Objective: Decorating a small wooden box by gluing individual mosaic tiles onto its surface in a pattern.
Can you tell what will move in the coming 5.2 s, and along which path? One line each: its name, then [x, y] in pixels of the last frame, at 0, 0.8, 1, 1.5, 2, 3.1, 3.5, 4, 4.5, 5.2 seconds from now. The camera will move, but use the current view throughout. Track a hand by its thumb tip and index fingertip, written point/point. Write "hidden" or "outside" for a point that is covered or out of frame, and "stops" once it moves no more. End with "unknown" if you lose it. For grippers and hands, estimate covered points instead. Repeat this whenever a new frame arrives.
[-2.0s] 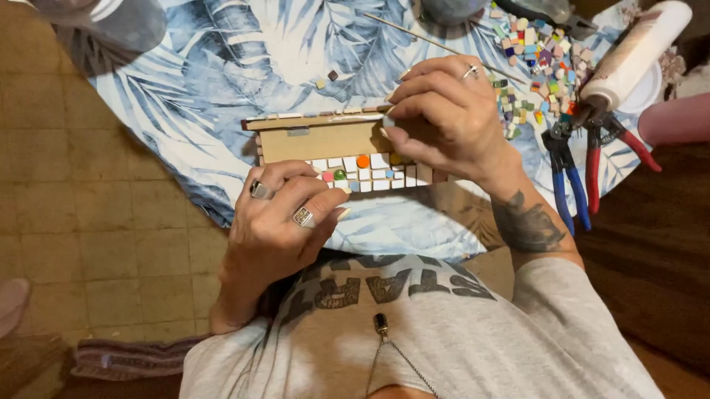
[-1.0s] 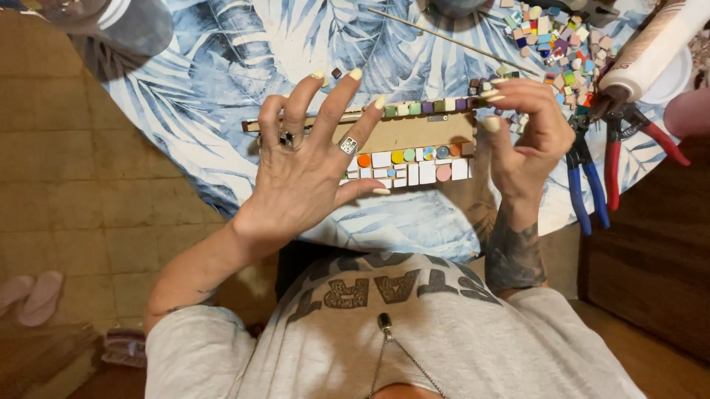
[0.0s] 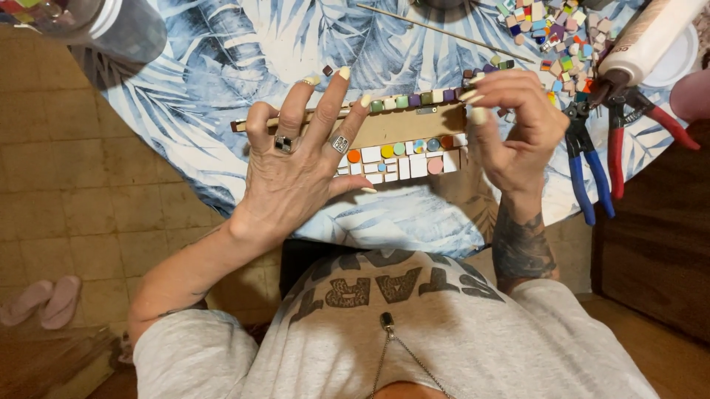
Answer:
left hand: [362, 190]/[360, 98] [348, 192]/[320, 99] [355, 192]/[334, 95] [367, 189]/[365, 96] [368, 193]/[360, 102] [365, 109]/[356, 97] [362, 101]/[353, 102] [363, 95]/[350, 106] [364, 96]/[350, 105] [362, 117]/[354, 87]
right hand: [483, 103]/[480, 106] [342, 113]/[373, 68] [353, 121]/[381, 76] [481, 110]/[500, 92] [487, 110]/[507, 96] [503, 112]/[516, 102] stops

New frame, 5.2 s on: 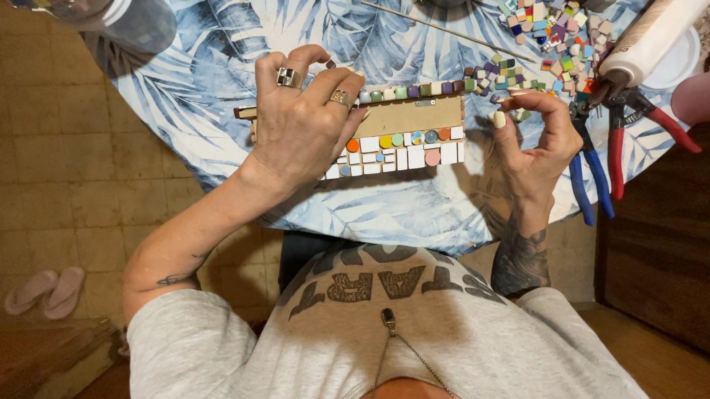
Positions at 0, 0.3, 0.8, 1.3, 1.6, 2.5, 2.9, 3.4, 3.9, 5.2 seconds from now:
left hand: [363, 108]/[356, 77] [347, 132]/[311, 76] [380, 239]/[332, 312] [370, 294]/[368, 270] [394, 371]/[383, 310] [565, 337]/[656, 265] [593, 325]/[683, 286] [437, 262]/[401, 254] [382, 234]/[368, 220] [399, 260]/[413, 207]
right hand: [502, 109]/[517, 99] [518, 126]/[546, 92] [521, 195]/[389, 184] [528, 208]/[412, 182] [467, 260]/[391, 223] [581, 268]/[615, 193] outside [640, 151]/[594, 175] [531, 120]/[538, 102] [511, 113]/[511, 111]

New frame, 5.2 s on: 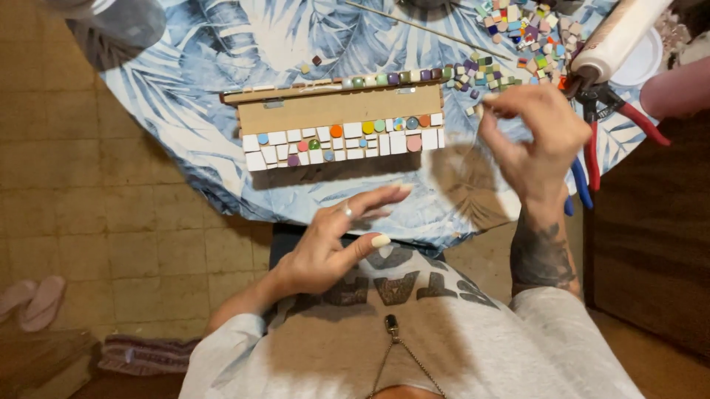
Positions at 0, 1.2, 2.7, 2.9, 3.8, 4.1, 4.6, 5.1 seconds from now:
purple square mosaic tile: hidden [355, 161] hidden hidden [334, 89] stops
left hand: [384, 236]/[398, 187] [297, 194]/[354, 156] [251, 211]/[279, 182] [249, 211]/[281, 195] [338, 111]/[327, 80] [339, 102]/[329, 85] [339, 96]/[330, 81] [338, 95]/[328, 83]
right hand: [490, 100]/[491, 99] [355, 164]/[361, 152] [319, 99]/[328, 82] [318, 95]/[328, 83] [467, 104]/[470, 102] [502, 111]/[500, 116] [443, 103]/[434, 90] [360, 111]/[340, 89]

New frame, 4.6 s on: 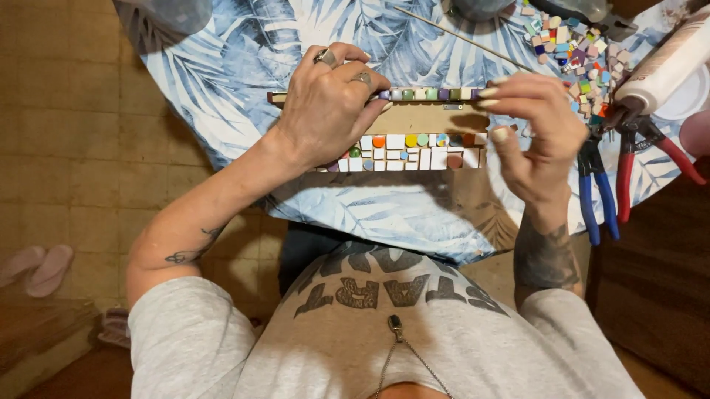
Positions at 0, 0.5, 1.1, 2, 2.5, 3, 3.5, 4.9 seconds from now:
left hand: [387, 102]/[381, 86] [386, 101]/[377, 88] [384, 100]/[378, 87] [384, 100]/[374, 87] [384, 98]/[376, 87] [385, 101]/[376, 85] [358, 126]/[347, 73] [381, 112]/[347, 75]
right hand: [501, 123]/[489, 108] [421, 125]/[394, 97] [404, 128]/[392, 97] [397, 135]/[395, 95] [395, 133]/[395, 95] [394, 132]/[397, 95] [393, 138]/[394, 93] [391, 164]/[391, 94]

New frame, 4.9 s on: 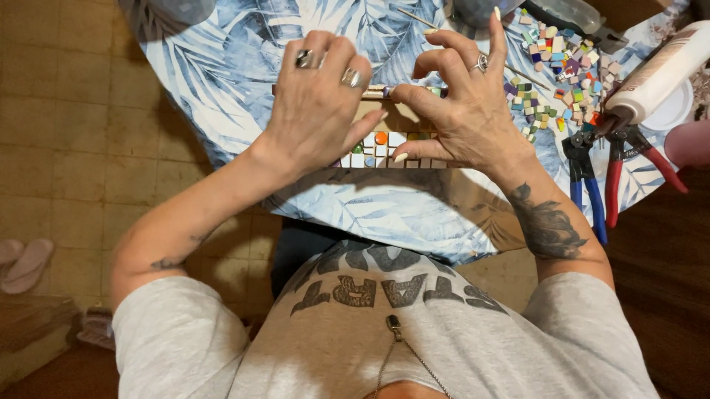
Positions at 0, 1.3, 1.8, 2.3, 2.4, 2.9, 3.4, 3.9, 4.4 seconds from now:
left hand: [385, 110]/[355, 70] [405, 105]/[403, 65] [402, 102]/[404, 71] [403, 96]/[393, 87] [402, 95]/[394, 86] [406, 107]/[404, 64] [374, 257]/[374, 248] [342, 258]/[327, 250] [360, 233]/[348, 220]
right hand: [396, 160]/[397, 91] [549, 149]/[523, 150] [540, 146]/[515, 150] [537, 143]/[513, 148] [537, 144]/[513, 147] [537, 146]/[513, 147] [549, 152]/[516, 154] [584, 168]/[562, 169] [561, 161]/[563, 161]

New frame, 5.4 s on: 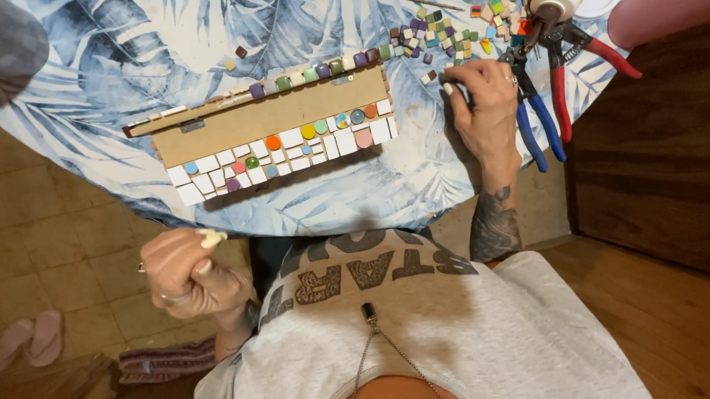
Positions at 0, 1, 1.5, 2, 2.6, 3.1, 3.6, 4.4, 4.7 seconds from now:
pale green square mosaic tile: [448, 68] [414, 29] [264, 91] [244, 109] [223, 105] [234, 102] hidden hidden hidden
left hand: [195, 265]/[206, 253] [209, 267]/[197, 265] [201, 218]/[189, 213] [188, 210]/[184, 225] [215, 190]/[179, 172] [280, 195]/[219, 93] [303, 198]/[241, 91] [304, 197]/[240, 91] [308, 198]/[235, 101]
right hand: [453, 87]/[450, 70] [424, 19]/[420, 9] [263, 100]/[267, 89] [245, 123]/[252, 105] [210, 107]/[214, 88] [321, 87]/[332, 61] [394, 83]/[408, 75] [399, 91]/[410, 89] [410, 95]/[417, 94]

